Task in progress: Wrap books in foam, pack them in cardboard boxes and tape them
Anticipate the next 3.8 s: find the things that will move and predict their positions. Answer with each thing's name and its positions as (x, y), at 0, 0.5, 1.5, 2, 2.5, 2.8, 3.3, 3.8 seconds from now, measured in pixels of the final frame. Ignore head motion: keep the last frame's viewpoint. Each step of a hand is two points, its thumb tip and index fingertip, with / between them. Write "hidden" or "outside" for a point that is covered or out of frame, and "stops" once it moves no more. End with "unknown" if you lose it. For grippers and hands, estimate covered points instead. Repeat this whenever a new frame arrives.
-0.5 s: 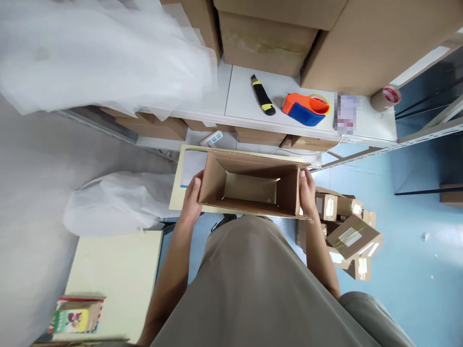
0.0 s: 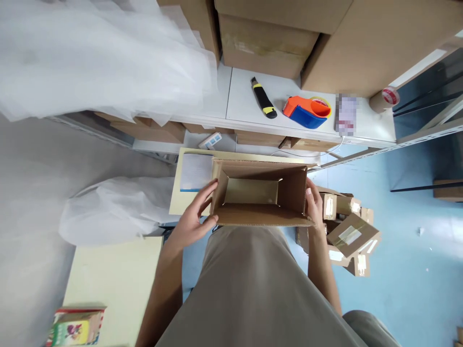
brown cardboard box: (260, 193) (258, 186) (259, 190) (259, 187) (259, 187) (259, 187) (269, 189) (275, 195)
left hand: (223, 214)/(220, 184) (237, 209)/(230, 183) (227, 186)/(230, 184) (228, 182)/(228, 179) (228, 180)/(228, 179) (225, 179)/(225, 178) (229, 171)/(231, 169) (294, 134)/(294, 134)
right hand: (305, 189)/(304, 178) (304, 190)/(296, 182) (295, 194)/(297, 184) (296, 190)/(295, 183) (295, 187)/(294, 183) (300, 187)/(297, 181) (312, 182)/(305, 179) (299, 122)/(308, 109)

